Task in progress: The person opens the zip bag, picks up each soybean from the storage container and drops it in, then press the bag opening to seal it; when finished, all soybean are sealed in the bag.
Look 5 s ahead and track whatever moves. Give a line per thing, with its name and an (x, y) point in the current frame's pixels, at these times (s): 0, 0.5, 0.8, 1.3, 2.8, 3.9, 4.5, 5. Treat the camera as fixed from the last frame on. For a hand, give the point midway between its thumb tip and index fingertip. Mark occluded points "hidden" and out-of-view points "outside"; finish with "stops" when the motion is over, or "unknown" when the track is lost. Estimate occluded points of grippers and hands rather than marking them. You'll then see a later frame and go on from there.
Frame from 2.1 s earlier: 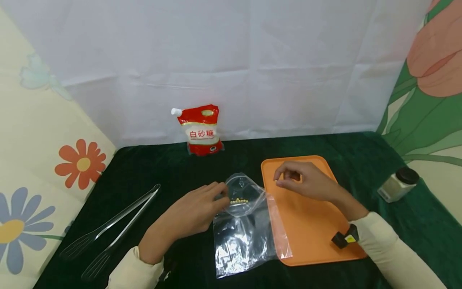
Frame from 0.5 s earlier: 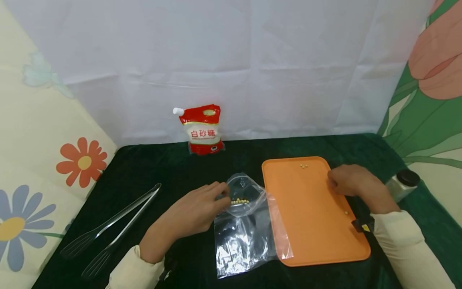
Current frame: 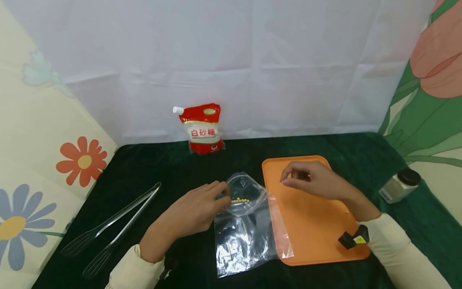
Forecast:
small yellow soybean: (282, 181) (261, 186) (255, 184) hidden hidden hidden hidden hidden
small yellow soybean: (346, 213) (346, 213) (346, 213) (346, 213) (288, 177) hidden hidden hidden
right hand: (270, 182) (249, 186) (246, 185) (283, 171) (276, 179) (253, 173) (293, 159) (290, 164)

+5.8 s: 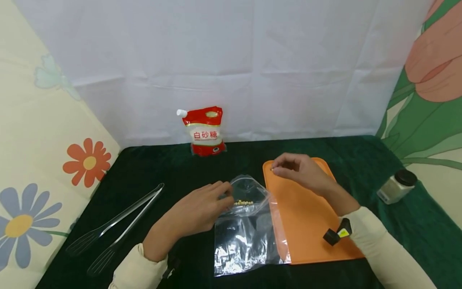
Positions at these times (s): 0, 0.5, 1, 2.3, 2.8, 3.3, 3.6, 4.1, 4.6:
small yellow soybean: (272, 169) (257, 195) hidden hidden hidden hidden hidden hidden hidden
small yellow soybean: (301, 167) (301, 167) hidden (299, 163) (259, 185) hidden hidden hidden hidden
small yellow soybean: (303, 168) (303, 168) (303, 168) (303, 168) (303, 168) (303, 168) (303, 168) (301, 165) (277, 162)
right hand: (260, 169) (248, 182) (271, 161) (281, 162) (248, 183) (260, 163) (281, 161) (285, 164) (262, 163)

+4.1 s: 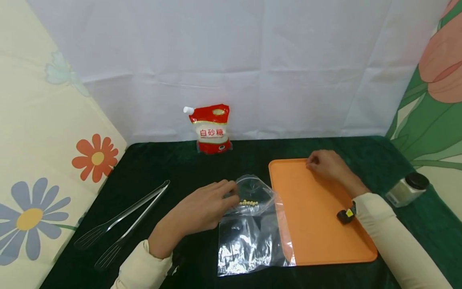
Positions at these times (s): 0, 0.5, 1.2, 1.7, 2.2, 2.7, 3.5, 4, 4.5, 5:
clear plastic zip bag: (254, 227) (254, 227) (254, 226) (254, 226) (254, 226) (257, 223) (262, 216) stops
small yellow soybean: (308, 165) (285, 162) (261, 186) hidden hidden hidden hidden hidden hidden hidden
left hand: (218, 207) (218, 208) (218, 207) (219, 208) (219, 205) (214, 188) (213, 181) (218, 182) (208, 181) (206, 184)
right hand: (292, 164) (269, 163) (249, 183) (259, 178) (258, 194) (261, 178) (261, 169) (255, 177) (259, 173) (259, 174)

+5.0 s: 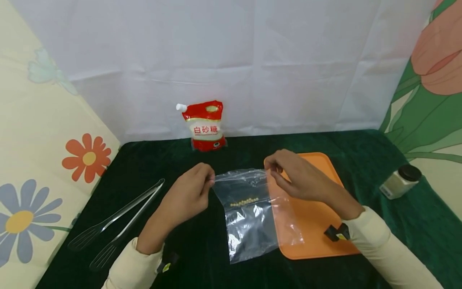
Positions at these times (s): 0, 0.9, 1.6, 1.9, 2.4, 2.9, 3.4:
right hand: (254, 171) (207, 181) (217, 181) (230, 178) (250, 175) (264, 173) (261, 175)

